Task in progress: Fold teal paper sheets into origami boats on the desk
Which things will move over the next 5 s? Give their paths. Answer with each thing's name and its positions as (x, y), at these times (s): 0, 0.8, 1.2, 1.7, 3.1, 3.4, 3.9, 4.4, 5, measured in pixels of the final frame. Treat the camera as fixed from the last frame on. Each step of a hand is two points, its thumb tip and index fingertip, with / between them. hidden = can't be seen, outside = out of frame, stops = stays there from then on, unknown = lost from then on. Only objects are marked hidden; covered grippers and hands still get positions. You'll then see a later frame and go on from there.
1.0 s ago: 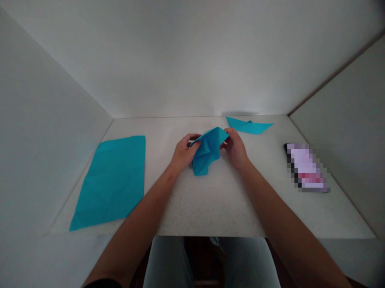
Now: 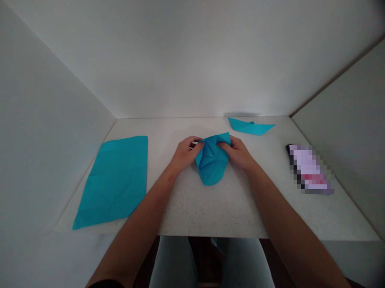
teal origami paper: (212, 158) (215, 165) (212, 163) (208, 155) (215, 142) (218, 163) (223, 180) (219, 183) (219, 185)
left hand: (204, 143)/(205, 143) (209, 152)/(208, 146) (199, 137)/(197, 142) unknown
right hand: (216, 144)/(213, 142) (211, 146)/(217, 150) (213, 144)/(216, 146) (222, 134)/(224, 137) (245, 127)/(246, 128) (250, 159)/(254, 160) (251, 200)/(250, 186) (218, 176)/(219, 161) (215, 158)/(228, 145)

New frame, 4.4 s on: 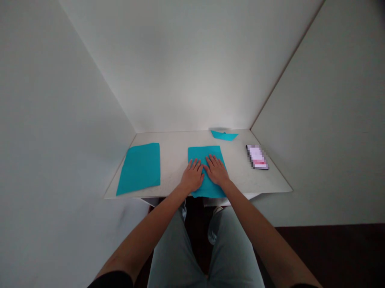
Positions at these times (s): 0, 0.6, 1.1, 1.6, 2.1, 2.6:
left hand: (205, 175)/(204, 166) (207, 183)/(200, 168) (204, 158)/(197, 150) (205, 159)/(196, 150) (213, 192)/(208, 173) (187, 184)/(189, 181)
right hand: (205, 165)/(206, 158) (204, 155)/(212, 148) (207, 154)/(213, 146) (210, 173)/(212, 159) (220, 200)/(223, 178) (219, 190)/(212, 179)

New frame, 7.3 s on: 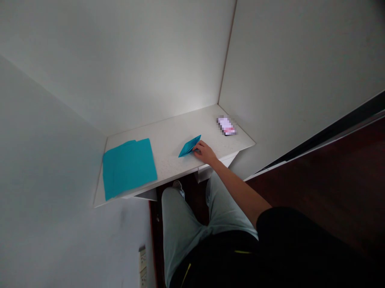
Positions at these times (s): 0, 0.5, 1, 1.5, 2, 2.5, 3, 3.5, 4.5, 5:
teal origami paper: (189, 146) (190, 146) (187, 150) (192, 159) (195, 159) (194, 155) (194, 147) (190, 144) stops
right hand: (195, 152)/(192, 151) (196, 152)/(193, 152) (195, 151)/(191, 152) (193, 157)/(192, 155) (193, 148)/(195, 149) (201, 140)/(202, 146) (203, 137)/(206, 141) (200, 139)/(201, 144) (194, 143)/(196, 145) (194, 145)/(196, 139)

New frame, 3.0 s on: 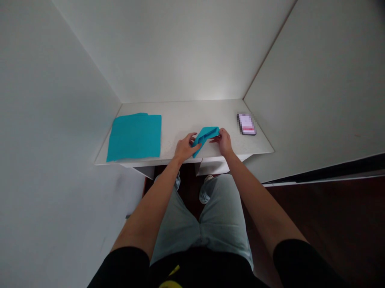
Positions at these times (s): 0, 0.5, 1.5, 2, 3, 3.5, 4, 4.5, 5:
left hand: (200, 145)/(197, 134) (193, 136)/(193, 132) (192, 139)/(192, 132) (192, 140)/(192, 132) (190, 135)/(192, 133) (191, 137)/(193, 134) (195, 138)/(195, 142) (202, 131)/(209, 128) (208, 135)/(210, 131)
right hand: (219, 127)/(219, 134) (215, 129)/(213, 135) (207, 130)/(208, 135) (207, 133)/(210, 128) (214, 137)/(213, 131) (213, 134)/(214, 133) (215, 129)/(217, 133) (212, 133)/(213, 135) (211, 133)/(211, 135)

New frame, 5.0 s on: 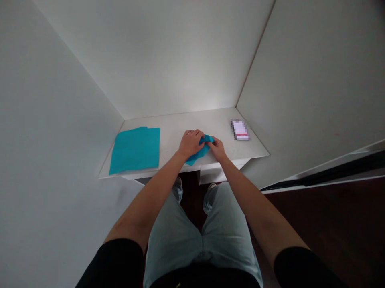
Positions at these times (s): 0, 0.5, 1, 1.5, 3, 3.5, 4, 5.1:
teal origami paper: (201, 150) (200, 149) (197, 147) (192, 143) (190, 135) (203, 135) (196, 142) (197, 148)
left hand: (203, 143)/(205, 139) (196, 132)/(195, 133) (177, 133)/(176, 135) (168, 131)/(168, 132) (175, 137)/(172, 138) (195, 135)/(193, 136) (175, 142)/(169, 138) (190, 148)/(183, 137)
right hand: (205, 141)/(206, 143) (205, 139)/(207, 142) (208, 137)/(209, 139) (209, 136)/(211, 138) (206, 138)/(206, 139) (208, 138)/(206, 136) (217, 135)/(219, 137) (201, 141)/(205, 133)

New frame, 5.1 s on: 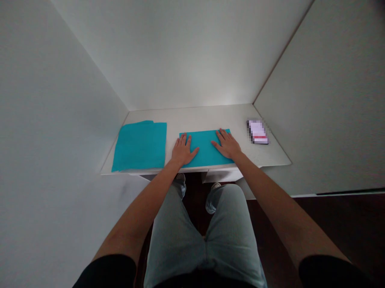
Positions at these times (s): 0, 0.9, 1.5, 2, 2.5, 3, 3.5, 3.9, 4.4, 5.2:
left hand: (198, 148)/(191, 135) (199, 143)/(189, 132) (203, 150)/(195, 138) (198, 149)/(191, 138) (192, 147)/(191, 138) (213, 149)/(211, 138) (194, 145)/(187, 134) (217, 146)/(215, 136) (205, 146)/(197, 133) (205, 147)/(197, 133)
right hand: (211, 141)/(215, 131) (210, 142)/(217, 131) (212, 141)/(217, 131) (198, 146)/(200, 135) (221, 151)/(222, 138) (219, 150)/(222, 138) (219, 151)/(221, 138) (219, 150)/(221, 139) (218, 144)/(219, 136) (215, 138)/(221, 126)

